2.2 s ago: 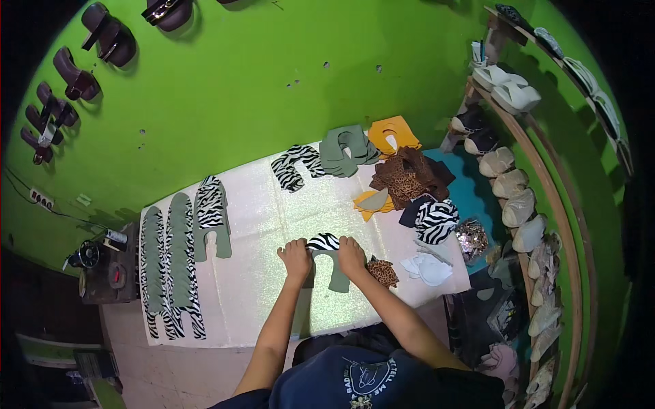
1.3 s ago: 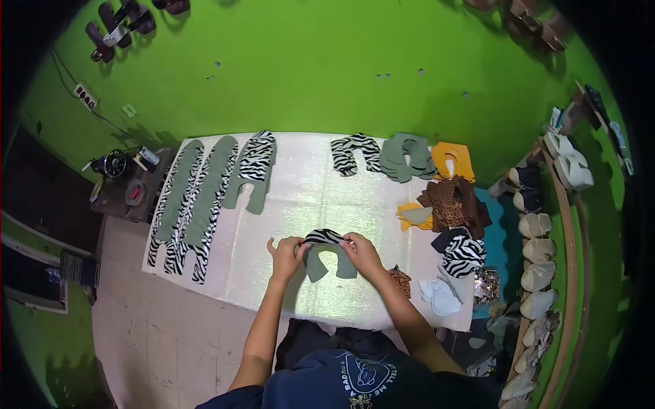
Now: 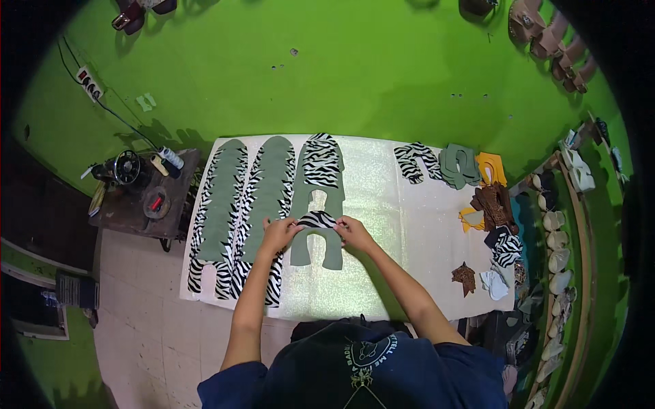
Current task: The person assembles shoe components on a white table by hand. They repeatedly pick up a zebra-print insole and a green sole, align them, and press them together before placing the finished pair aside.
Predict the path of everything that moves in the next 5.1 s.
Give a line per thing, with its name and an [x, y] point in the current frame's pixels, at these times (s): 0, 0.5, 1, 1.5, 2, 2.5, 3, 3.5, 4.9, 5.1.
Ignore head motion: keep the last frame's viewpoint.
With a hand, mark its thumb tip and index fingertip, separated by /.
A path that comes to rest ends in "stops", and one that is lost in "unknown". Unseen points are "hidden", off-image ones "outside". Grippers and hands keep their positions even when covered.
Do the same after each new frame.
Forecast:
green U-shaped shoe piece with zebra-print toe: [317, 233] [317, 208] [319, 201] stops
left hand: [302, 227]/[296, 225] [305, 203]/[298, 202] [306, 198]/[301, 197] [306, 197]/[299, 198] [304, 198]/[295, 193] [301, 217]/[291, 206] [300, 214]/[290, 207] [300, 216]/[290, 207] [400, 250]/[400, 236] [410, 245]/[410, 231]
right hand: [333, 227]/[334, 226] [333, 205]/[334, 205] [335, 201]/[338, 197] [333, 221]/[340, 203] [335, 220]/[334, 208] [335, 223]/[336, 208] [339, 216]/[344, 205] [341, 215]/[346, 205] [410, 249]/[413, 243] [421, 245]/[423, 239]

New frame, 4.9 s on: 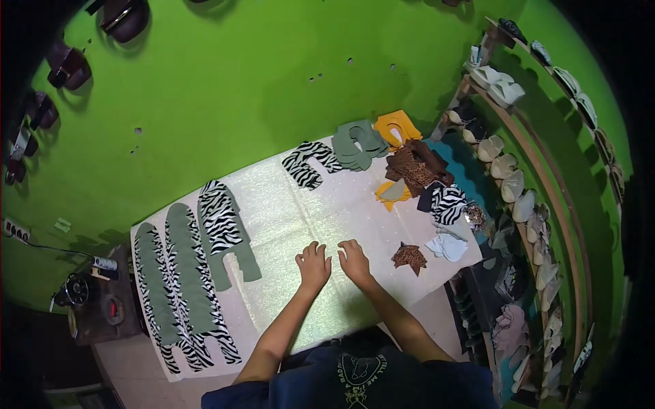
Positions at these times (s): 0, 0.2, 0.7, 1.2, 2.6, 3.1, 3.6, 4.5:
green U-shaped shoe piece: [357, 141] [357, 141] [357, 141] [357, 142] [358, 126] [350, 182] [357, 245] [359, 246]
left hand: [329, 259]/[323, 245] [338, 249]/[332, 236] [350, 198]/[347, 191] [343, 167]/[339, 156] [342, 142]/[341, 133] [337, 208]/[336, 205] [352, 279]/[352, 275] [401, 244]/[401, 236]
right hand: [340, 252]/[341, 245] [349, 244]/[350, 236] [369, 196]/[368, 190] [374, 164]/[370, 160] [373, 137]/[372, 133] [370, 203]/[369, 198] [380, 268]/[379, 263] [406, 246]/[406, 240]

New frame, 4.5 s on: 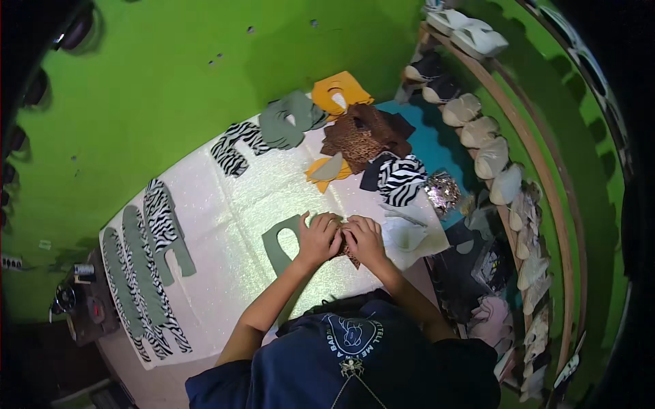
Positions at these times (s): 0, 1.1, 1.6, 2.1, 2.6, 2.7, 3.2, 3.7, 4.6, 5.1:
zebra-print toe piece: hidden [400, 180] [398, 183] [399, 194] [396, 197] [395, 196] [332, 209] [283, 223] [278, 221] [278, 221]
left hand: [338, 232]/[338, 223] [388, 190]/[386, 172] [388, 192]/[388, 182] [386, 199]/[389, 190] [385, 203]/[389, 193] [383, 201]/[386, 190] [316, 217]/[311, 213] [270, 234]/[265, 232] [265, 232]/[260, 232] [266, 232]/[260, 230]
right hand: [347, 233]/[346, 227] [401, 185]/[398, 168] [401, 188]/[403, 177] [406, 201]/[403, 189] [404, 202]/[400, 191] [404, 202]/[401, 191] [353, 211]/[348, 203] [300, 221]/[297, 215] [293, 219]/[294, 212] [295, 219]/[293, 211]

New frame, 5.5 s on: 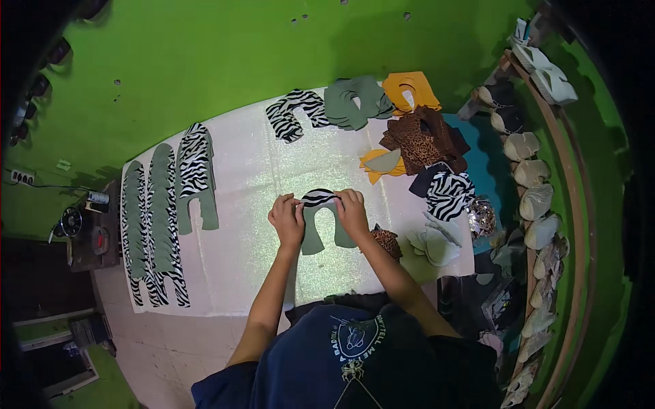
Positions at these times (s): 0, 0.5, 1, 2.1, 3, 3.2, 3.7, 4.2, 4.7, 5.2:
left hand: [301, 206]/[297, 201] [301, 203]/[298, 201] [300, 202]/[297, 200] [316, 215]/[313, 201] [319, 221]/[317, 205] [323, 223]/[323, 208] [328, 224]/[325, 207] [324, 224]/[311, 204] [323, 227]/[306, 206] [319, 226]/[305, 206]
right hand: [336, 201]/[337, 193] [335, 199]/[337, 193] [335, 199]/[337, 192] [330, 208]/[328, 197] [326, 201]/[328, 188] [324, 201]/[324, 185] [326, 200]/[326, 180] [329, 198]/[336, 177] [307, 218]/[304, 198] [317, 213]/[319, 192]

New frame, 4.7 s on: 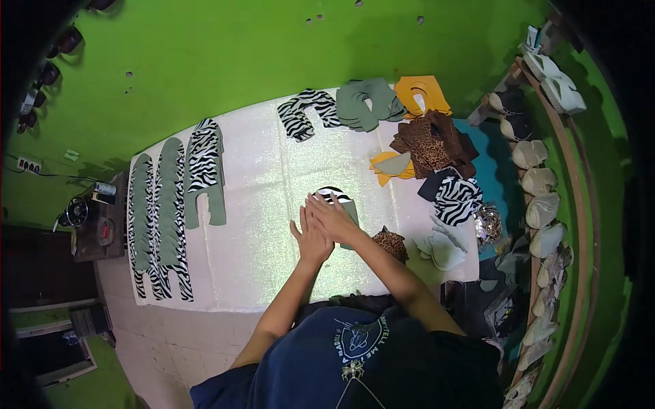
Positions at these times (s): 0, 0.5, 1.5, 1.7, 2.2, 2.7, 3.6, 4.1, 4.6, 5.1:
green U-shaped shoe piece: [343, 212] [343, 212] [343, 212] [331, 218] [326, 222] [279, 236] [190, 241] [197, 208] [205, 204] [208, 202]
zebra-print toe piece: [330, 195] [330, 195] [330, 195] [328, 195] [322, 198] [285, 208] [205, 218] [211, 190] stops
left hand: [329, 228]/[314, 206] [326, 226]/[313, 206] [308, 207]/[298, 202] [309, 204]/[300, 203] [303, 208]/[301, 203] [268, 221]/[266, 219] [196, 229]/[197, 227] [201, 200]/[201, 199] [205, 198]/[205, 198] [206, 200]/[202, 196]
right hand: [314, 218]/[311, 198] [324, 213]/[327, 192] [348, 202]/[355, 190] [346, 199]/[352, 190] [341, 202]/[344, 198] [306, 211]/[306, 205] [227, 218]/[227, 213] [227, 191]/[227, 188] [232, 197]/[233, 187] [234, 195]/[235, 184]

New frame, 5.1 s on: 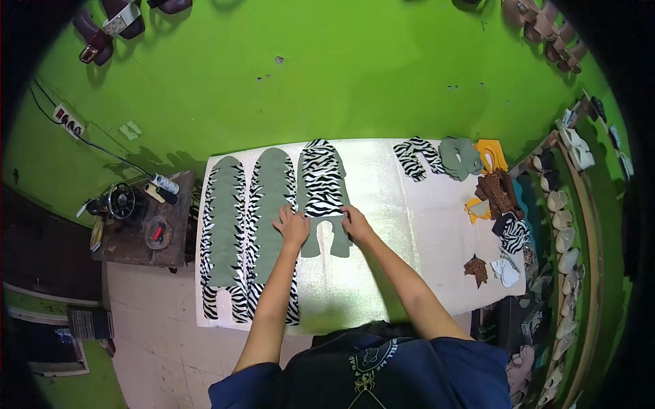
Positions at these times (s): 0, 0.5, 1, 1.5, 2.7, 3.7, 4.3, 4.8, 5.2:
green U-shaped shoe piece: hidden hidden hidden hidden [457, 156] [457, 156] [452, 155] [468, 149] [463, 191]
left hand: [307, 220]/[301, 216] [341, 259]/[336, 249] [334, 248]/[331, 246] [336, 255]/[333, 249] [433, 224]/[433, 217] [435, 175]/[434, 166] [429, 171]/[432, 164] [446, 159]/[449, 152] [435, 218]/[442, 210]
right hand: [341, 219]/[342, 209] [349, 233]/[350, 221] [345, 260]/[345, 246] [347, 270]/[349, 255] [443, 233]/[445, 222] [469, 181]/[466, 176] [459, 174]/[457, 171] [472, 156]/[471, 152] [467, 213]/[467, 205]

